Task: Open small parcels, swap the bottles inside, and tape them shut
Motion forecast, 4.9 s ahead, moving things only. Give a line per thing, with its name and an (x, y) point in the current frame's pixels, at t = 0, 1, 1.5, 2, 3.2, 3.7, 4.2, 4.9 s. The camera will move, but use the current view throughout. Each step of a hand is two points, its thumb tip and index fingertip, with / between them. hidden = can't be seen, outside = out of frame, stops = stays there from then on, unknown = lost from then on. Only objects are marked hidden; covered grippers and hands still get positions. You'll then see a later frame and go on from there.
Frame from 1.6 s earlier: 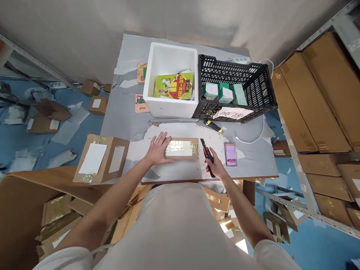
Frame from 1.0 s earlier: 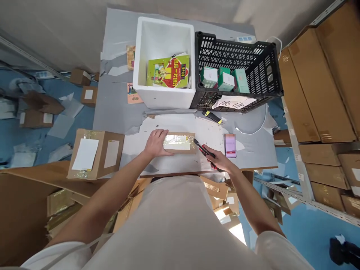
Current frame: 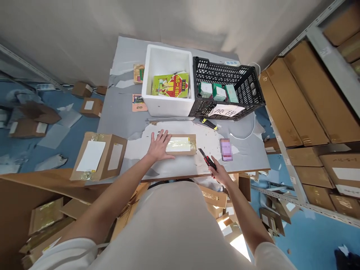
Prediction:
green and white bottle carton: hidden hidden (176, 143) (176, 143) (176, 143) (176, 143) (168, 144) (164, 141)
left hand: (174, 156)/(171, 135) (173, 164)/(175, 150) (171, 162)/(168, 140) (161, 158)/(163, 132) (165, 144)/(166, 134) (159, 156)/(159, 127) (158, 159)/(154, 130) (155, 151)/(159, 147)
right hand: (210, 166)/(210, 156) (184, 145)/(182, 135) (186, 125)/(186, 124) (190, 155)/(185, 156) (191, 150)/(195, 144) (196, 152)/(198, 143) (171, 144)/(166, 144) (169, 147)/(163, 136)

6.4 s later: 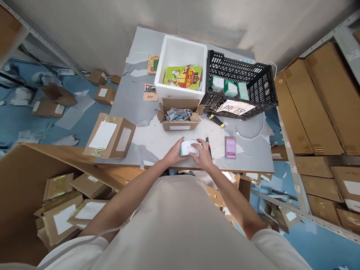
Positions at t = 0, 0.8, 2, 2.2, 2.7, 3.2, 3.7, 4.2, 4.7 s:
green and white bottle carton: (189, 149) (189, 153) (190, 151) (190, 149) (190, 149) (186, 153) (186, 152) (183, 148) (183, 137)
light blue bottle: hidden hidden hidden (190, 150) (190, 150) (188, 150) (196, 147) (197, 124) (196, 141)
left hand: (189, 159)/(183, 138) (190, 164)/(186, 139) (188, 161)/(189, 142) (190, 155)/(189, 140) (181, 150)/(190, 141) (187, 161)/(191, 144) (187, 162)/(189, 145) (192, 153)/(188, 133) (192, 161)/(195, 141)
right hand: (190, 154)/(190, 147) (194, 159)/(188, 150) (198, 152)/(192, 151) (201, 151)/(197, 153) (196, 158)/(195, 153) (185, 154)/(192, 149) (198, 150)/(202, 133) (222, 136)/(220, 126) (215, 120)/(208, 109)

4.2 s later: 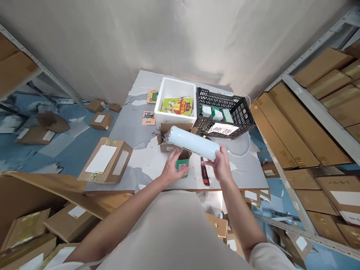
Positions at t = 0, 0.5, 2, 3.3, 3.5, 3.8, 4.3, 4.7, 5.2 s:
green and white bottle carton: (182, 164) (182, 154) (182, 154) (182, 154) (184, 154) (185, 153) (179, 156) (177, 159) (176, 160)
light blue bottle: (193, 143) (193, 157) (192, 151) (209, 148) (206, 145) (201, 149) (200, 152) (188, 163) (182, 163)
left hand: (190, 169)/(185, 151) (191, 174)/(192, 158) (179, 168)/(178, 162) (180, 165)/(172, 155) (185, 163)/(178, 148) (186, 166)/(180, 154) (181, 172)/(175, 158) (182, 171)/(178, 158) (181, 175)/(177, 159)
right hand: (214, 151)/(212, 143) (207, 138)/(201, 130) (210, 139)/(210, 134) (221, 147)/(220, 138) (218, 145)/(220, 138) (212, 151)/(213, 142) (204, 161)/(203, 151) (194, 175)/(190, 166) (182, 170)/(181, 161)

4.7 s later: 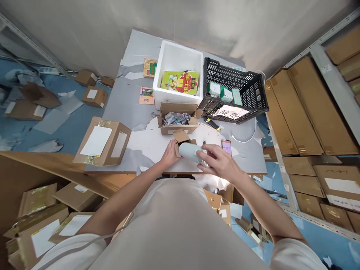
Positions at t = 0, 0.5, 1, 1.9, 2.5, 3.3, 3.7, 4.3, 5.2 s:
small taped cardboard parcel: (178, 120) (178, 120) (178, 120) (178, 120) (178, 120) (178, 119) (178, 118) (179, 117) (178, 144)
green and white bottle carton: (181, 148) (181, 150) (180, 148) (181, 145) (182, 146) (250, 116) (247, 93) (238, 98) (232, 96)
light blue bottle: (192, 152) (185, 150) (181, 149) hidden hidden hidden hidden hidden hidden
left hand: (184, 156)/(180, 143) (183, 160)/(178, 144) (180, 157)/(176, 139) (179, 155)/(177, 141) (173, 154)/(176, 141) (167, 130)/(167, 124) (166, 131)/(167, 125) (167, 131)/(166, 119) (163, 155)/(159, 144)
right hand: (199, 165)/(195, 155) (185, 158)/(184, 147) (180, 156)/(180, 144) (185, 147)/(183, 143) (183, 156)/(183, 150) (262, 121)/(275, 116) (252, 91)/(258, 88) (236, 102)/(241, 101) (192, 156)/(194, 149)

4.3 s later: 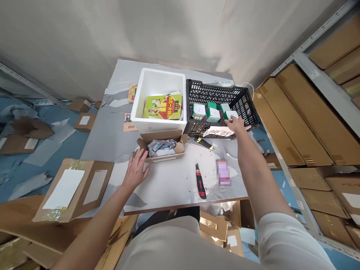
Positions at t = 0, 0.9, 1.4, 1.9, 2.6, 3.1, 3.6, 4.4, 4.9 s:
small taped cardboard parcel: (163, 147) (164, 177) (183, 178) (258, 217) (205, 206) (169, 181) (160, 181) (156, 180) (156, 179)
red and black utility knife: (200, 182) (200, 182) (200, 182) (200, 182) (200, 182) (200, 182) (200, 178) (160, 183) (157, 185)
left hand: (150, 165)/(148, 151) (149, 192)/(144, 179) (163, 200)/(154, 175) (231, 219)/(227, 199) (186, 214)/(178, 184) (153, 178)/(147, 169) (155, 197)/(157, 190) (156, 196)/(157, 188) (156, 195)/(158, 187)
right hand: (226, 120)/(232, 118) (182, 189)/(185, 179) (199, 208)/(210, 189) (258, 237)/(281, 235) (225, 209)/(235, 194) (184, 176)/(190, 166) (191, 179)/(197, 171) (164, 186)/(148, 181) (163, 188)/(149, 182)

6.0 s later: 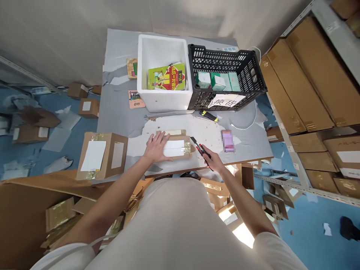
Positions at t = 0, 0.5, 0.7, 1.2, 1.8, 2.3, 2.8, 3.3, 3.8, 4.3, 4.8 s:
small taped cardboard parcel: (173, 146) (172, 143) (173, 143) (172, 144) (168, 140) (172, 143) (172, 143) (171, 147) (171, 146) stops
red and black utility knife: (202, 151) (199, 150) (201, 151) (202, 161) (184, 151) (186, 144) (197, 152) (197, 154) (198, 151) (196, 151) (197, 155)
left hand: (172, 157)/(169, 135) (172, 154)/(168, 130) (172, 155)/(168, 130) (172, 155)/(168, 129) (167, 143)/(152, 134) (165, 149)/(154, 133) (169, 142)/(166, 124) (169, 148)/(162, 133) (173, 153)/(163, 134) (174, 155)/(162, 133) (175, 155)/(162, 133)
right hand: (204, 155)/(202, 146) (202, 153)/(199, 144) (203, 154)/(198, 145) (206, 162)/(199, 154) (184, 147)/(184, 147) (184, 153)/(185, 146) (193, 157)/(196, 152) (198, 156)/(198, 147) (200, 155)/(196, 145) (199, 157)/(194, 147) (197, 157)/(192, 151)

